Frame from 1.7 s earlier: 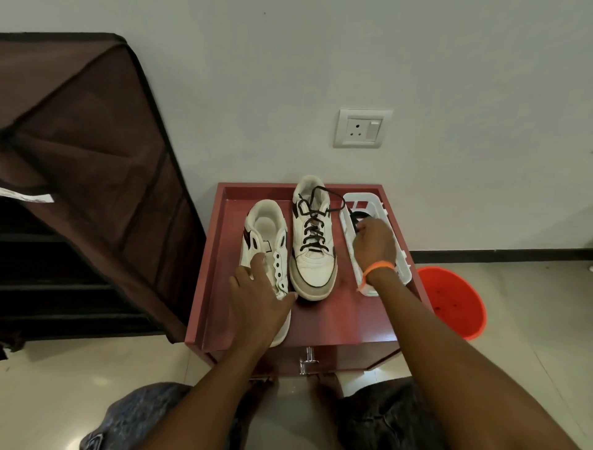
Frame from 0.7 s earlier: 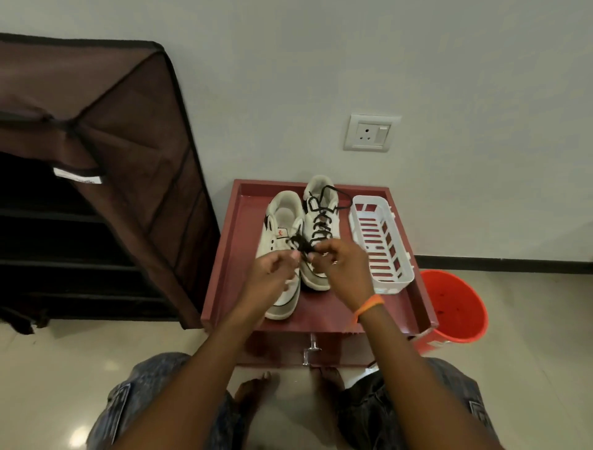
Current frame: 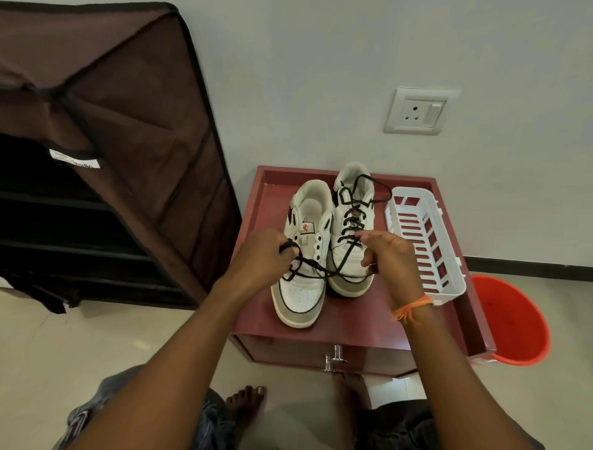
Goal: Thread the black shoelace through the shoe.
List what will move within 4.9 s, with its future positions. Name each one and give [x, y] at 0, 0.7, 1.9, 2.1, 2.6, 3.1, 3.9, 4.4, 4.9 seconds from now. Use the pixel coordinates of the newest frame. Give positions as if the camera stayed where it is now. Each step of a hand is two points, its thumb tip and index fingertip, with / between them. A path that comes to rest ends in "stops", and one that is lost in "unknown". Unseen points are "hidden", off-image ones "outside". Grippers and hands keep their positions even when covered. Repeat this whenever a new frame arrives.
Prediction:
black shoelace: [317, 265] [358, 267] [368, 267] [349, 257] [385, 286] [383, 285] [384, 283] [381, 280] [379, 277]
left hand: [295, 247]/[286, 263] [307, 233]/[286, 249] [282, 231]/[290, 244] [281, 242]/[300, 244] [298, 253]/[295, 247] [304, 262]/[282, 267] [284, 262]/[283, 264] stops
right hand: [365, 236]/[356, 234] [394, 226]/[386, 234] [403, 248]/[396, 253] [356, 246]/[355, 229] [307, 255]/[302, 238] [312, 262]/[313, 267] [302, 261]/[301, 261] [295, 262]/[296, 266] [298, 262]/[292, 253]

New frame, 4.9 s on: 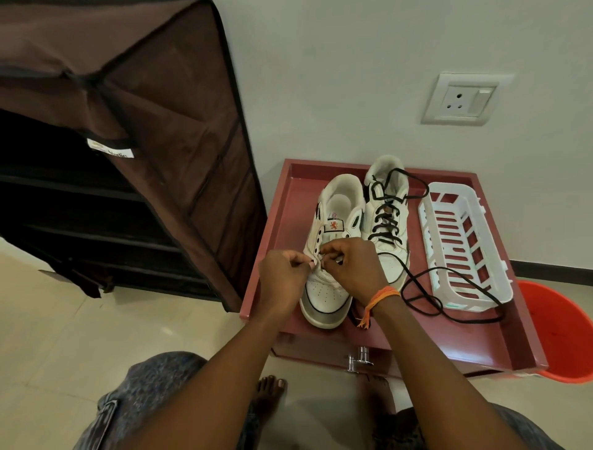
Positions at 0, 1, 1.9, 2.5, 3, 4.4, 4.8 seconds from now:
left hand: [310, 263]/[315, 262] [303, 259]/[313, 256] [291, 240]/[290, 251] [320, 266]/[303, 272] [302, 264]/[305, 262] [306, 258]/[309, 262] [268, 230]/[277, 234]
right hand: [325, 259]/[319, 249] [323, 264]/[323, 237] [324, 263]/[323, 245] [321, 248]/[323, 243] [320, 259]/[320, 264] [311, 263]/[309, 264] [316, 279]/[319, 233]

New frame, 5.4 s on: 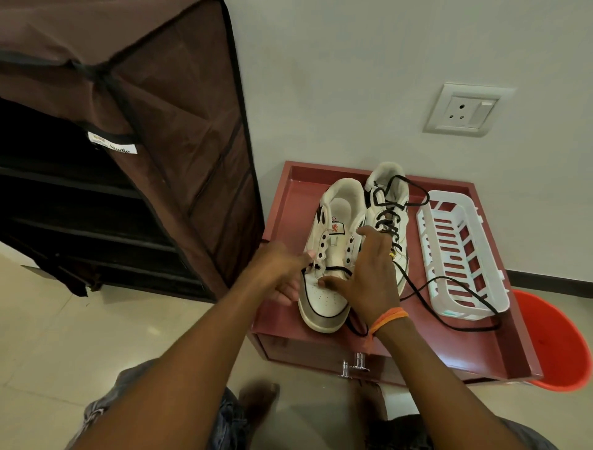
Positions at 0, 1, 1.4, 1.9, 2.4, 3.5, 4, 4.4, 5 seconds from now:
black shoelace: [415, 290] [339, 266] [339, 268] [335, 266] [312, 223] [310, 263] [334, 275] [341, 286] [309, 263]
left hand: [311, 253]/[297, 276] [322, 256]/[301, 266] [308, 217]/[316, 224] [315, 160]/[328, 167] [317, 45]/[329, 57] [271, 221]/[278, 226] [319, 245]/[328, 245] [319, 269]/[336, 270] [362, 321]/[357, 313]
right hand: [317, 284]/[355, 235] [319, 282]/[350, 242] [319, 281]/[349, 243] [331, 275]/[351, 251] [349, 297]/[350, 283] [329, 284]/[331, 258] [351, 301]/[349, 276] [389, 306]/[386, 313] [362, 328]/[371, 329]

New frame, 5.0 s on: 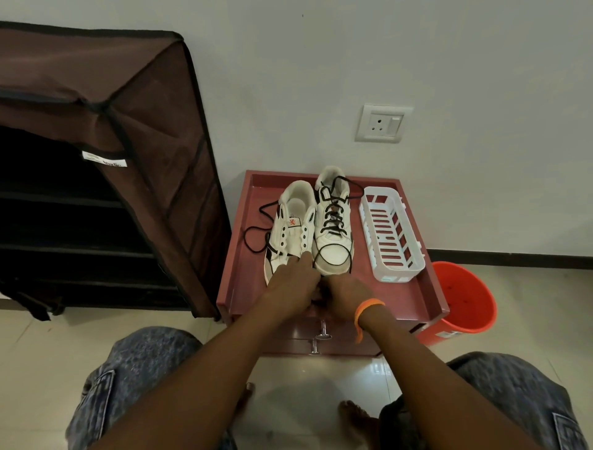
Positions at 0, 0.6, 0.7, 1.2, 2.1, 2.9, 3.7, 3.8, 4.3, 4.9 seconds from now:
black shoelace: [273, 251] [318, 237] [309, 257] [277, 232] [317, 237] [248, 238] [257, 239] stops
left hand: [319, 289]/[315, 285] [304, 213]/[306, 218] [325, 213]/[332, 220] [237, 208]/[230, 218] [315, 234]/[317, 232] [281, 244]/[284, 249] [296, 250]/[299, 260] [295, 250]/[295, 261] [293, 252]/[298, 258] [296, 258]/[300, 261]
right hand: [320, 298]/[328, 297] [344, 210]/[340, 227] [332, 217]/[329, 235] [352, 225]/[352, 234] [322, 235]/[322, 235] [291, 252]/[310, 255] [308, 254]/[306, 251] [309, 255]/[306, 251] [311, 257]/[305, 252] [312, 258]/[309, 253]

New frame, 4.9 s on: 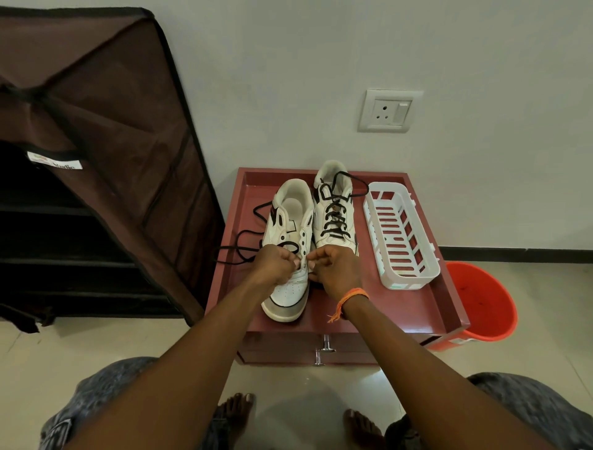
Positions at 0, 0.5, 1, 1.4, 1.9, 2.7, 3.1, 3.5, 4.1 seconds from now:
black shoelace: [252, 243] [250, 243] [249, 243] [249, 241] [244, 246] stops
left hand: [294, 265]/[298, 269] [300, 256]/[290, 265] [291, 266]/[294, 265] [286, 273]/[294, 273] [292, 260]/[299, 266] [288, 263]/[294, 268] [293, 265]/[298, 267] [298, 262]/[297, 263] [310, 250]/[315, 249]
right hand: [312, 265]/[308, 260] [314, 264]/[308, 260] [315, 265]/[308, 260] [298, 263]/[304, 261] [313, 264]/[311, 259] [301, 266]/[301, 260] [304, 270]/[304, 263] [306, 265]/[303, 266] [315, 241]/[314, 246]

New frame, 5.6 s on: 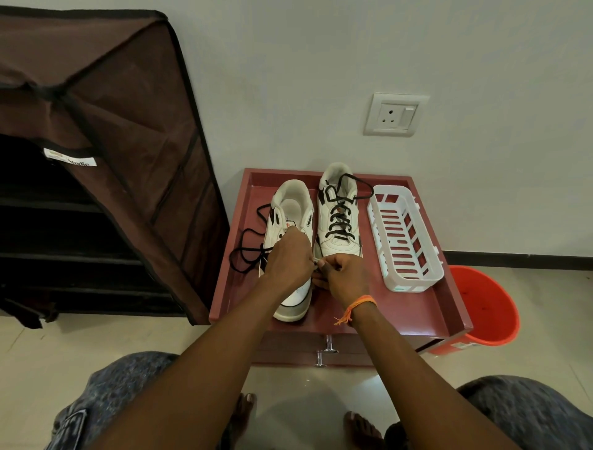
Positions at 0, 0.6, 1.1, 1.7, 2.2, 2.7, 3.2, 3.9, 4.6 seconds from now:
black shoelace: [253, 249] [252, 248] [252, 249] [306, 264] [276, 258] [301, 264] [291, 263] [295, 264] [301, 264]
left hand: [311, 260]/[305, 260] [314, 263]/[314, 267] [312, 269]/[311, 271] [311, 272]/[264, 248] [304, 282]/[288, 271] [302, 282]/[290, 279] [303, 281]/[291, 277] [302, 278]/[290, 277] [303, 275]/[287, 277]
right hand: [320, 265]/[315, 270] [320, 269]/[316, 264] [323, 268]/[316, 267] [433, 243]/[419, 237] [318, 264]/[313, 264] [399, 251]/[391, 257] [346, 263]/[340, 270] [324, 261]/[327, 276] [371, 252]/[369, 269]

